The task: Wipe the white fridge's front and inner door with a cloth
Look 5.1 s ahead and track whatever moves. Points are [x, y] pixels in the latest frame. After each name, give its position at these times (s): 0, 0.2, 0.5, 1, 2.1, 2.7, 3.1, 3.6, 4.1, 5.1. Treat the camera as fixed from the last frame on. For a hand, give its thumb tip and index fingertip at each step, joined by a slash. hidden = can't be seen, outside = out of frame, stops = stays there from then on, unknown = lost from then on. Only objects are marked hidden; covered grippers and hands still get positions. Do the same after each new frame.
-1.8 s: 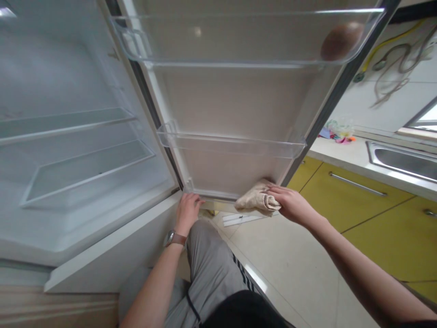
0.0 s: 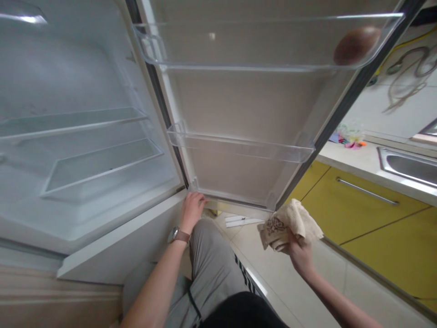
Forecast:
beige patterned cloth: [290, 227] [278, 209] [252, 209] [237, 208] [246, 210] [245, 200] [229, 193] [212, 190] [209, 195] [201, 192]
left hand: [205, 199]/[205, 203] [206, 199]/[205, 203] [206, 198]/[206, 203] [208, 200]/[205, 204] [205, 198]/[206, 203] [207, 199]/[206, 202] [206, 199]/[206, 201] [206, 199]/[206, 201] [205, 201]/[204, 203] [194, 205]/[184, 195]
right hand: [287, 230]/[287, 218] [276, 226]/[272, 212] [254, 220]/[245, 209] [237, 215]/[232, 206] [246, 214]/[243, 205] [247, 203]/[245, 200] [232, 197]/[228, 191] [214, 194]/[208, 193] [206, 195]/[200, 195] [197, 190]/[193, 187]

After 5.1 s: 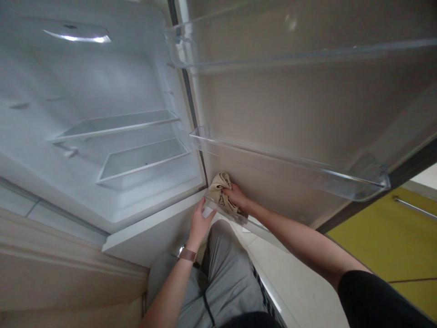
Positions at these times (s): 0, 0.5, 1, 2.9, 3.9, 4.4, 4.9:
beige patterned cloth: [223, 196] hidden hidden hidden [234, 130] [312, 139] outside
white fridge door with clear shelves: [287, 114] [289, 120] [288, 120] [294, 125] [275, 111] [281, 112] [277, 114]
left hand: [215, 208]/[206, 196] [214, 214]/[206, 196] [214, 217]/[207, 195] [231, 208]/[235, 207] [220, 147]/[216, 136] stops

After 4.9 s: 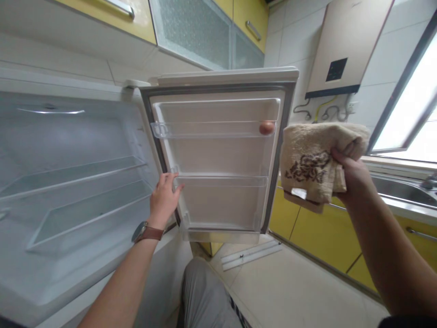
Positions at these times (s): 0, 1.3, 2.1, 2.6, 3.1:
beige patterned cloth: [318, 162] [264, 173] [251, 182] [252, 169] [241, 171]
right hand: [329, 150]/[331, 146] [263, 191]/[257, 180] [244, 195]/[234, 186] [251, 168]/[245, 166] [232, 173]/[231, 174]

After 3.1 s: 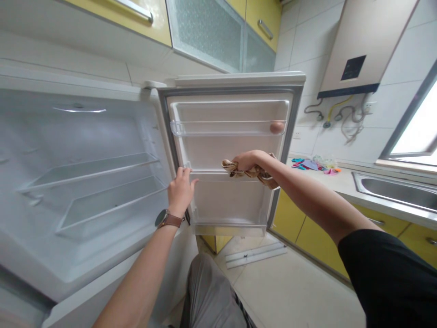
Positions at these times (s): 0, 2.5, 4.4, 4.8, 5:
beige patterned cloth: [249, 170] [238, 171] [138, 212] [171, 184] [171, 180]
left hand: [196, 179]/[193, 173] [189, 195]/[180, 174] [126, 204]/[134, 197] [165, 171]/[172, 169] [169, 169]/[173, 168]
right hand: [241, 172]/[239, 172] [226, 168]/[223, 168] [271, 156]/[272, 152] [268, 190]/[268, 177] [266, 185]/[267, 181]

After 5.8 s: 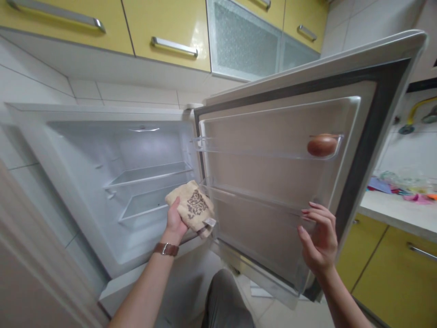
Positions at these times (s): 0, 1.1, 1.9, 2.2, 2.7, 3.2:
beige patterned cloth: [192, 208] [234, 221] [250, 230] [294, 262] [229, 215] [175, 180]
left hand: [182, 197]/[190, 193] [217, 205]/[231, 201] [233, 214]/[248, 208] [267, 225]/[295, 226] [210, 207]/[221, 200] [185, 184]/[182, 177]
right hand: [298, 226]/[302, 219] [291, 244]/[294, 230] [301, 249]/[296, 230] [331, 252]/[316, 224] [334, 248]/[320, 230] [327, 247]/[324, 233]

